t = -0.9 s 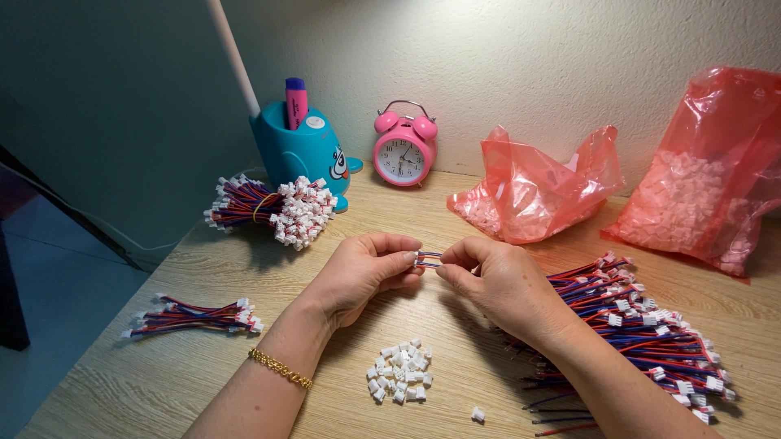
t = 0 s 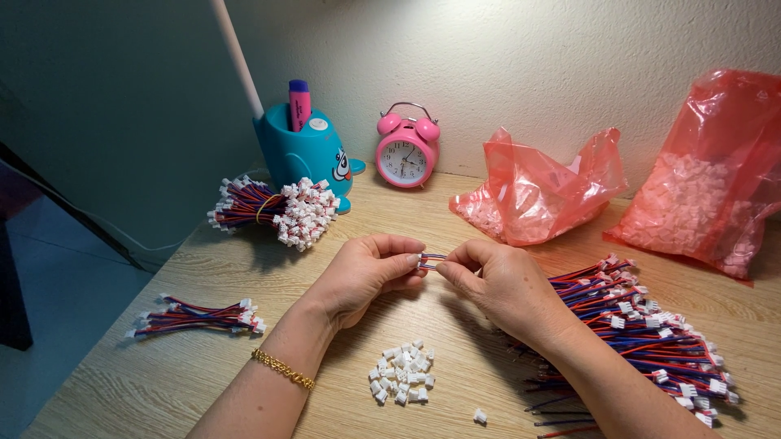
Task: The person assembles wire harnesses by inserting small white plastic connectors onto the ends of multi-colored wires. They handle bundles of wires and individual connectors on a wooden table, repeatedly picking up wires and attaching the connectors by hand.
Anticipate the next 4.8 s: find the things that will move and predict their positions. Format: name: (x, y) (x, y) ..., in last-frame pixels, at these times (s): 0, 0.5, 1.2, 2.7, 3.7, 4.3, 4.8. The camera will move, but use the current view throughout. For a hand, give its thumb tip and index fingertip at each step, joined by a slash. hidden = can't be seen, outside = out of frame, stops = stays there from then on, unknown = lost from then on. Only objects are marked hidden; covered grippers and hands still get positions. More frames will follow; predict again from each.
red and blue wire harness with white connectors: (434, 261) (434, 262) (434, 261) outside outside stops
left hand: (418, 260)/(422, 250) (418, 260)/(422, 249) (418, 260)/(422, 249) (416, 279)/(423, 257) (495, 415)/(509, 380) outside outside
right hand: (445, 270)/(445, 267) (447, 266)/(446, 270) (447, 271)/(444, 269) outside outside outside outside

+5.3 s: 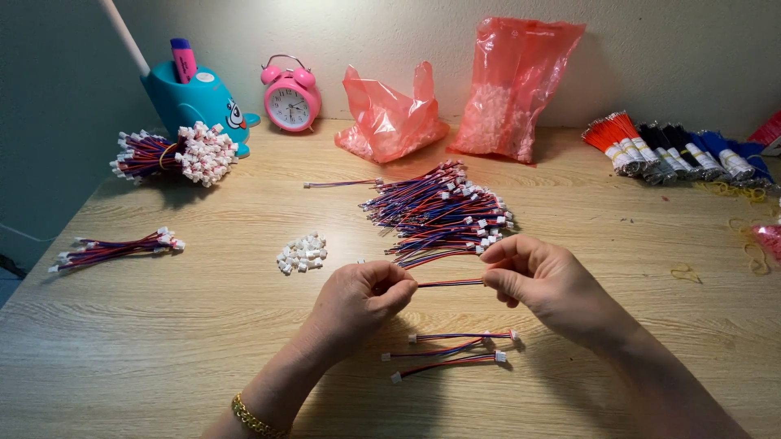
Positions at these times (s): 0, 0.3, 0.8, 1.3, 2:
red and blue wires with one white connector: (449, 283) (448, 281) (428, 282) (419, 276) (419, 276)
left hand: (408, 288)/(410, 299) (400, 282)/(404, 286) (400, 285)/(405, 293) (402, 265)/(407, 279) (405, 271)/(404, 281)
right hand: (485, 276)/(484, 267) (489, 273)/(488, 260) (436, 272)/(438, 257) (431, 274)/(441, 294) (434, 277)/(438, 294)

